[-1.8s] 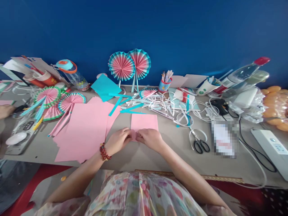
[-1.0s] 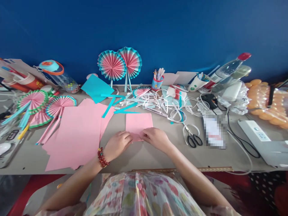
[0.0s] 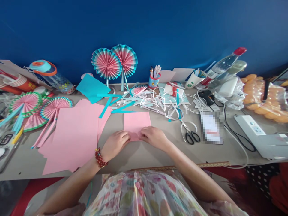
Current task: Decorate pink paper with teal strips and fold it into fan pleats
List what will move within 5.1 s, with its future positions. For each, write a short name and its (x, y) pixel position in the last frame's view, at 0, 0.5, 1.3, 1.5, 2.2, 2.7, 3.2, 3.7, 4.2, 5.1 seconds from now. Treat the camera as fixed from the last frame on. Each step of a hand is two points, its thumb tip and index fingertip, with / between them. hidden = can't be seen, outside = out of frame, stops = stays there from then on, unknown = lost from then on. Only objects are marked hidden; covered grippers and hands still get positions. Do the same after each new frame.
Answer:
left hand: (130, 139)/(129, 142) (130, 140)/(129, 142) (137, 146)/(144, 140) (137, 146)/(143, 140) (137, 146)/(143, 140) (142, 152)/(146, 141) (142, 153)/(143, 139) (134, 153)/(135, 140) (131, 168)/(134, 143) (125, 142)/(131, 133)
right hand: (140, 138)/(143, 138) (140, 138)/(143, 137) (152, 136)/(153, 138) (151, 136)/(153, 138) (151, 136)/(152, 138) (150, 137)/(153, 137) (148, 154)/(147, 137) (148, 154)/(147, 137) (149, 154)/(147, 137) (133, 146)/(129, 143)

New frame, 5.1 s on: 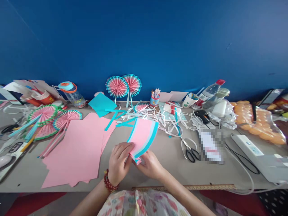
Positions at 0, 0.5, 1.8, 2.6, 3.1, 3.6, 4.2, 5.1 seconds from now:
left hand: (129, 153)/(136, 145) (135, 152)/(138, 150) (129, 150)/(130, 152) (129, 149)/(129, 153) (129, 150)/(128, 153) (129, 150)/(129, 152) (130, 150)/(129, 153) (129, 152)/(132, 152)
right hand: (136, 159)/(133, 156) (145, 155)/(142, 155) (136, 149)/(137, 149) (136, 149)/(135, 151) (136, 149)/(135, 151) (136, 149)/(135, 152) (135, 150)/(136, 152) (142, 149)/(145, 150)

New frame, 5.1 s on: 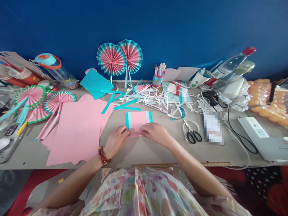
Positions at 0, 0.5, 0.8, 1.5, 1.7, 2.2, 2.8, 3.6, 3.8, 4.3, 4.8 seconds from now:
left hand: (129, 135)/(131, 135) (129, 135)/(131, 135) (129, 135)/(131, 136) (130, 138)/(138, 136) (130, 138)/(138, 136) (130, 138)/(139, 135) (128, 138)/(139, 135) (128, 138)/(139, 135) (129, 138)/(139, 135) (132, 143)/(138, 136) (133, 160)/(133, 137)
right hand: (141, 132)/(144, 133) (141, 133)/(145, 134) (141, 134)/(144, 133) (145, 134)/(148, 134) (150, 132)/(153, 134) (150, 132)/(154, 133) (153, 132)/(155, 133) (153, 132)/(155, 133) (152, 133)/(154, 133) (156, 139)/(151, 135) (152, 145)/(151, 134)

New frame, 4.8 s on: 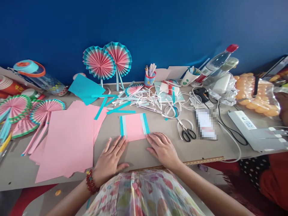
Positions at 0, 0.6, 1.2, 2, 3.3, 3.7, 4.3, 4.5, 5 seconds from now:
pink paper with teal edge strips: (134, 127) (134, 127) (129, 136) (130, 129) (131, 126) stops
left hand: (129, 166)/(128, 142) (126, 159)/(126, 141) (128, 152)/(126, 136) (127, 142)/(132, 139) (121, 138)/(123, 140) (120, 138)/(122, 139) (119, 139)/(122, 141) stops
right hand: (148, 148)/(146, 136) (146, 145)/(143, 136) (130, 147)/(131, 143) (140, 145)/(136, 142) (128, 138)/(130, 136) stops

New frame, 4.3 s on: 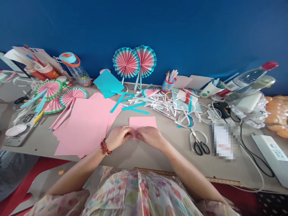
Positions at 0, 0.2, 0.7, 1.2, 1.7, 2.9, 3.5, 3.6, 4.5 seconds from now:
left hand: (130, 135)/(132, 137) (130, 135)/(132, 138) (130, 135)/(132, 138) (131, 135)/(131, 138) (132, 135)/(131, 137) (131, 136)/(134, 137) (139, 140)/(142, 140) (139, 140)/(143, 141) (140, 142)/(148, 138)
right hand: (138, 135)/(139, 136) (138, 135)/(139, 136) (138, 136)/(140, 136) (145, 135)/(149, 135) (146, 133)/(148, 133) (144, 135)/(147, 133) (153, 135)/(155, 136) stops

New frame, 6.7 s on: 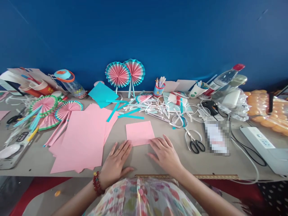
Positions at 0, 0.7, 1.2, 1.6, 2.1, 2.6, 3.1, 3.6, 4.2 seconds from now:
pink paper with teal edge strips: (140, 133) (142, 126) (142, 130) (141, 131) stops
left hand: (133, 168)/(133, 146) (137, 145)/(141, 133) (135, 141)/(142, 137) (133, 142)/(135, 141) (132, 143)/(135, 143) (133, 143)/(134, 144) (131, 143)/(131, 145) (130, 139)/(130, 142) (129, 140)/(129, 142)
right hand: (148, 152)/(148, 141) (144, 140)/(144, 135) (151, 144)/(150, 136) (150, 142)/(147, 140) (154, 143)/(150, 143) (141, 144)/(141, 144) (140, 143)/(140, 144) (138, 139)/(140, 139) (138, 140)/(140, 139)

